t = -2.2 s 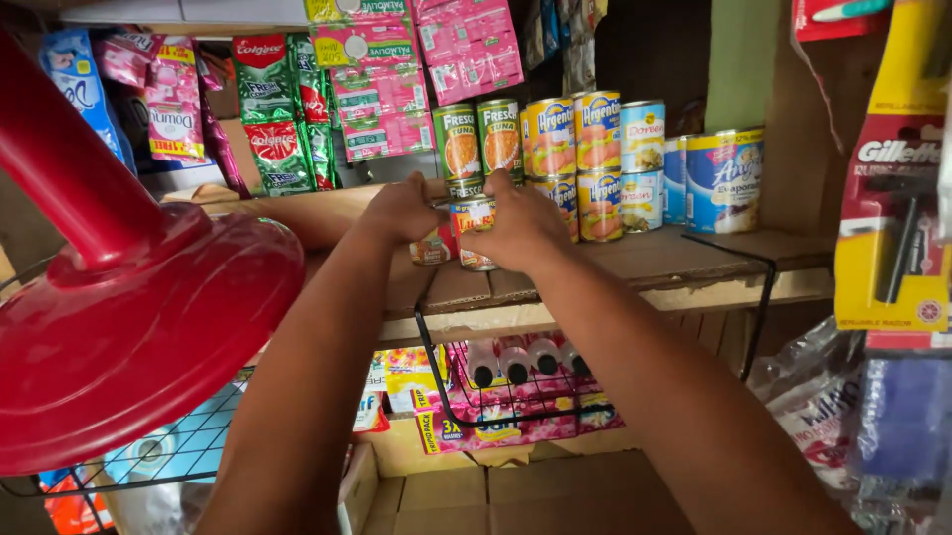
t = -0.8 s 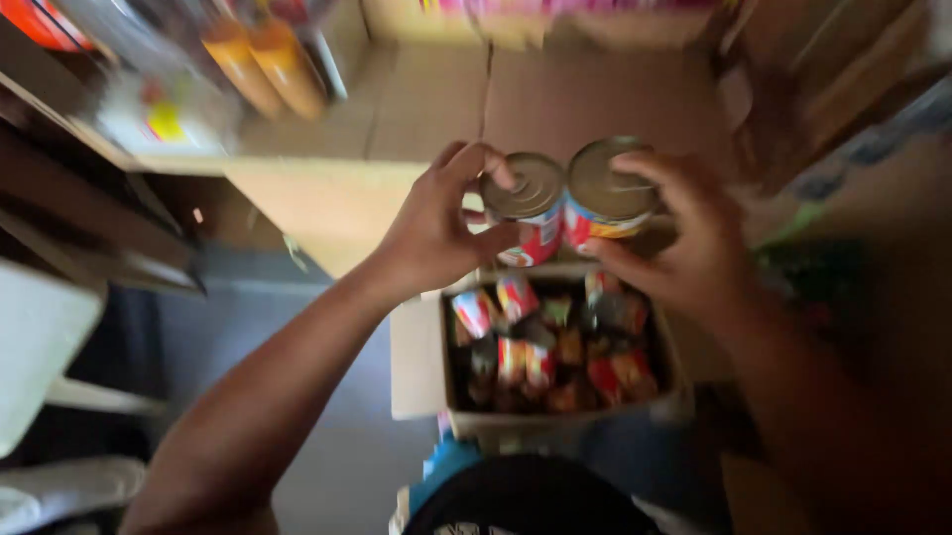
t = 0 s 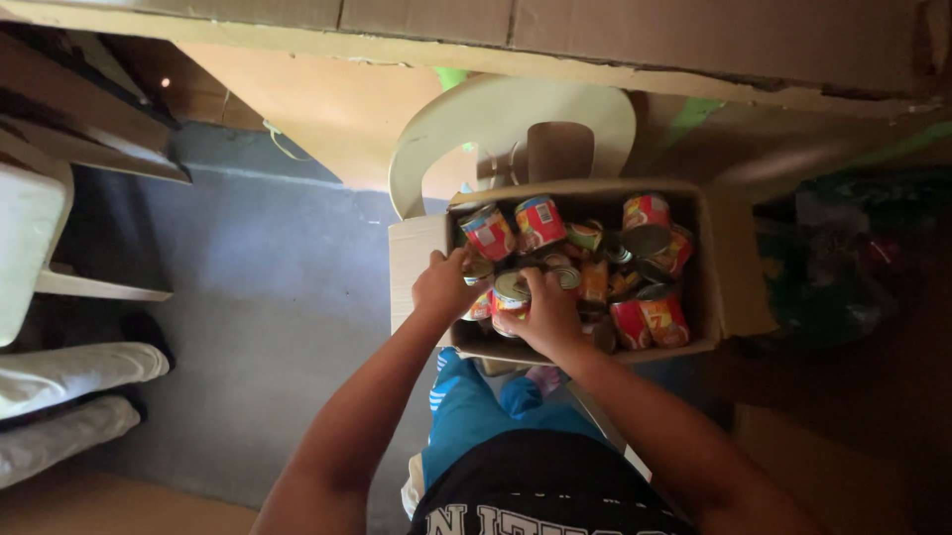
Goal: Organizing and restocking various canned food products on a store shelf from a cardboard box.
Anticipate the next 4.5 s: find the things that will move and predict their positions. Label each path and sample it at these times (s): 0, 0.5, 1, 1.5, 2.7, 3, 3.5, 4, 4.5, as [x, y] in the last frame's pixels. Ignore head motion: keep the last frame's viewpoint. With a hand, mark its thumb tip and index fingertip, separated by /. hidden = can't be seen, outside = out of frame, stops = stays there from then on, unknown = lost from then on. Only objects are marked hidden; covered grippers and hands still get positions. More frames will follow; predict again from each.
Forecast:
short red can with blue rim: [476, 282] [475, 289] [490, 316] stops
short red can with yellow label: [510, 300] [505, 316] [526, 331] stops
left hand: [492, 286]/[467, 259] [483, 315]/[482, 297] [538, 224]/[543, 210] unknown
right hand: [499, 317]/[521, 276] [502, 337]/[505, 298] [542, 218]/[552, 204] unknown

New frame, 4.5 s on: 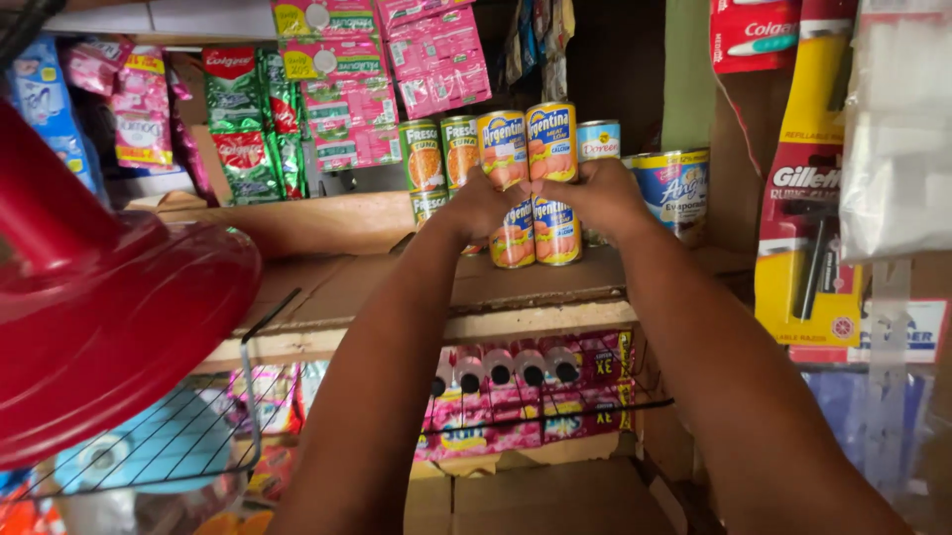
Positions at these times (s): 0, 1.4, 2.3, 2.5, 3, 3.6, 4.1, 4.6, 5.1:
pair of yellow Argentina cans: [507, 189] outside outside outside outside hidden hidden hidden hidden
pair of yellow Argentina cans: [555, 184] outside outside outside hidden hidden hidden hidden hidden
left hand: [529, 185]/[481, 177] outside outside outside outside outside [487, 319]/[477, 308] [458, 136]/[439, 94] [423, 177]/[374, 145]
right hand: [537, 191]/[543, 183] outside outside outside outside outside [515, 308]/[510, 290] [484, 123]/[480, 91] [467, 178]/[468, 150]

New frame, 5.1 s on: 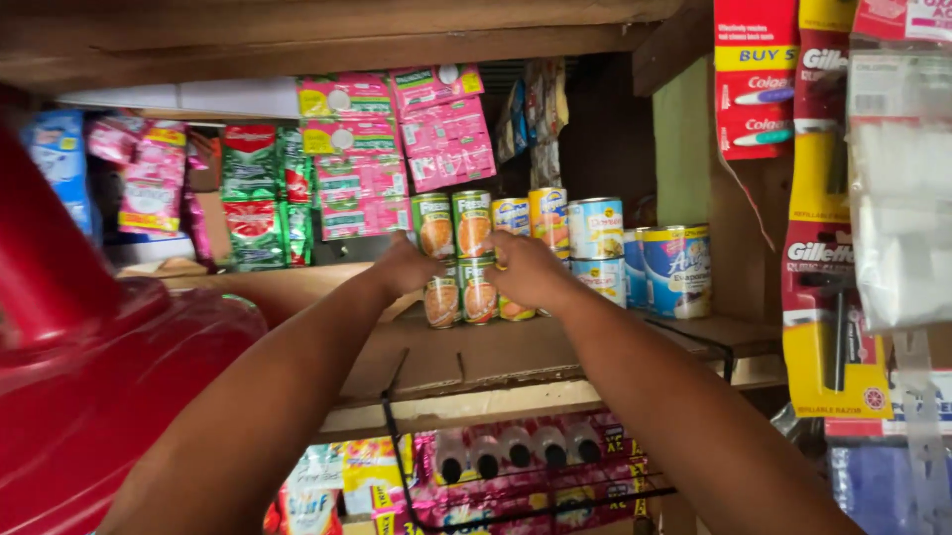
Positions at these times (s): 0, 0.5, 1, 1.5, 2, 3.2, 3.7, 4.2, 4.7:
pair of green Fresca tuna cans: [437, 260] [411, 254] [424, 262] [508, 253] [534, 254] [545, 256] [534, 256] [531, 269] [645, 458]
pair of green Fresca tuna cans: [476, 257] [449, 249] [471, 259] [482, 253] [479, 259] [490, 259] [486, 258] [476, 275] [541, 470]
left hand: [445, 270]/[400, 242] [425, 253]/[385, 241] [440, 263]/[415, 248] [523, 256]/[508, 231] [491, 256]/[469, 240] [500, 265]/[489, 264] [507, 260]/[496, 268] [502, 275]/[484, 265] [571, 471]/[530, 393]
right hand: [487, 274]/[488, 248] [456, 271]/[453, 247] [462, 263]/[476, 246] [505, 219]/[509, 221] [507, 228]/[531, 222] [516, 258]/[524, 250] [511, 260]/[521, 253] [507, 279]/[522, 266] [604, 467]/[601, 414]

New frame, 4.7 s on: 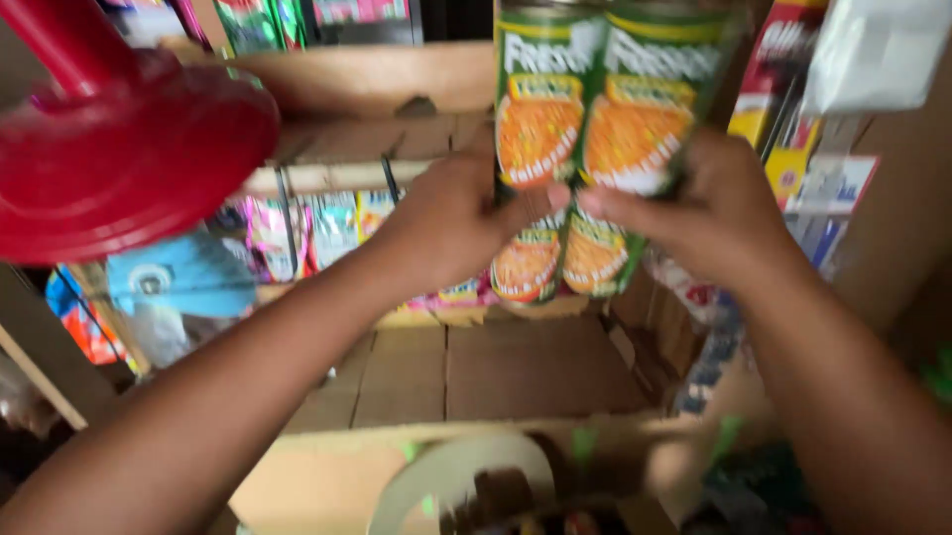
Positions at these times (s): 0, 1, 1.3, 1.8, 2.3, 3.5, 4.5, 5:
pair of green Fresca tuna cans: [632, 156] outside outside outside outside outside hidden hidden
pair of green Fresca tuna cans: [537, 156] outside outside outside outside outside hidden hidden
pair of yellow Argentina meat loaf cans: hidden hidden hidden hidden hidden hidden [563, 47] [527, 83]
pair of yellow and orange Argentina cans: hidden hidden hidden hidden hidden hidden [625, 29] [591, 54]
left hand: [562, 198]/[533, 146] outside outside outside outside [508, 454]/[520, 410] [583, 83]/[539, 27] [541, 98]/[535, 60]
right hand: [592, 205]/[597, 169] outside outside outside outside [514, 431]/[512, 424] [621, 57]/[628, 23] [585, 107]/[600, 55]

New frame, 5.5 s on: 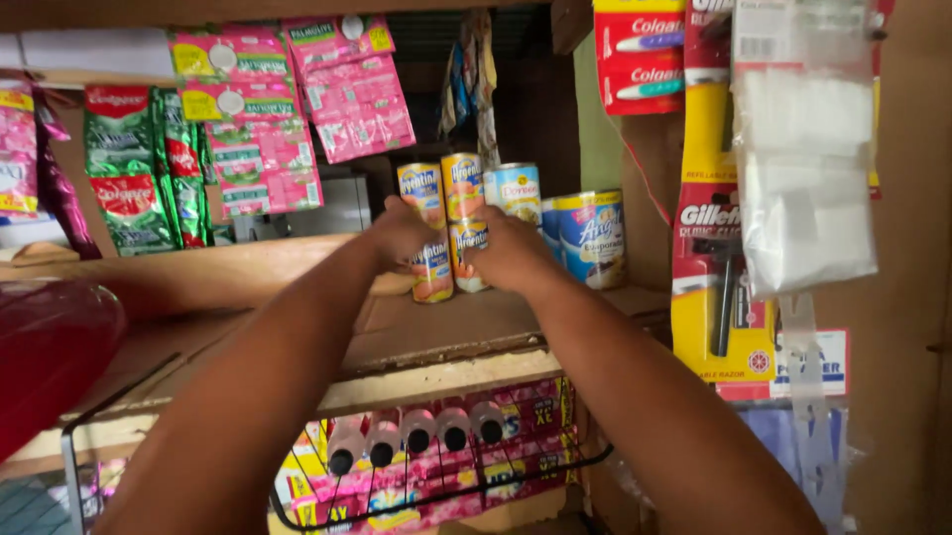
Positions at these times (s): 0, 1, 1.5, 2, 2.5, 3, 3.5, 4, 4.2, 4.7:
pair of yellow Argentina meat loaf cans: [425, 233] [495, 228] [493, 231] [494, 228] [493, 226] [489, 225] [500, 227] [517, 202] [536, 205] outside
pair of yellow and orange Argentina cans: [466, 221] [462, 227] [462, 228] [459, 228] [454, 227] [452, 226] [456, 226] [401, 230] [416, 240] outside
left hand: [447, 235]/[409, 213] [449, 241]/[446, 217] [486, 235]/[466, 217] [477, 233]/[459, 227] [475, 214]/[440, 212] [473, 227]/[431, 215] [465, 224]/[461, 219] [427, 214]/[380, 215] [440, 230]/[399, 222] outside/[457, 529]
right hand: [469, 255]/[480, 210] [473, 220]/[491, 213] [465, 229]/[493, 221] [466, 229]/[491, 223] [466, 227]/[495, 218] [464, 226]/[491, 217] [475, 231]/[497, 219] [486, 218]/[513, 194] [504, 214]/[523, 184] outside

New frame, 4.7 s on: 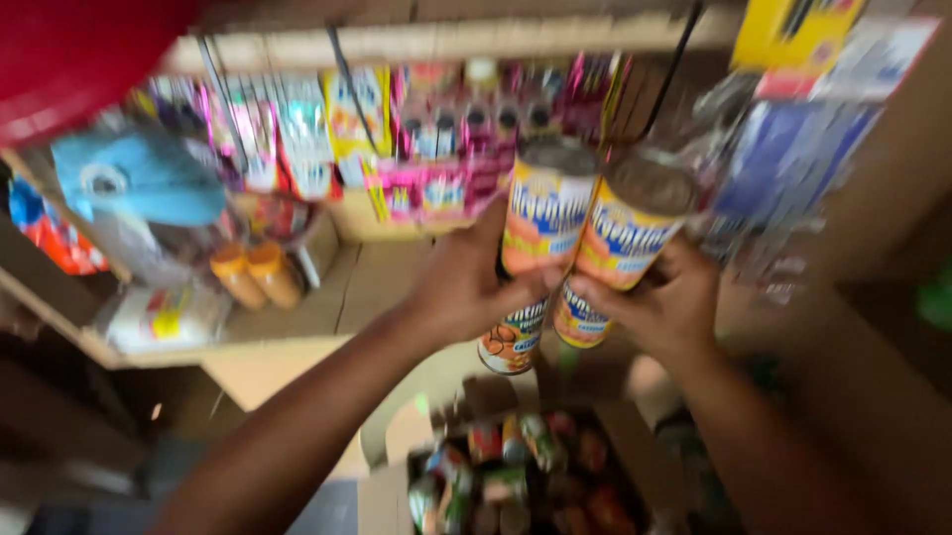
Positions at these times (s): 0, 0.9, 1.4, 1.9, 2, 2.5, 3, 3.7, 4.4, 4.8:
pair of yellow Argentina meat loaf cans: [613, 253] [552, 514] [562, 511] [593, 519] [592, 515] hidden hidden hidden hidden hidden
pair of yellow and orange Argentina cans: [533, 260] [484, 529] [484, 529] [511, 515] [512, 511] [481, 491] [481, 491] hidden hidden hidden
left hand: [556, 278]/[530, 215] [500, 509]/[473, 511] [516, 506]/[484, 515] [562, 484]/[537, 486] [565, 477]/[541, 481] [577, 434]/[570, 428] [574, 466]/[561, 435] [573, 407]/[574, 365] [601, 54]/outside outside
right hand: [581, 283]/[600, 244] [531, 526]/[554, 496] [572, 500]/[595, 485] [601, 487]/[610, 461] [604, 496]/[609, 459] [597, 472]/[604, 441] [573, 457]/[601, 428] [581, 380]/[584, 361] outside outside

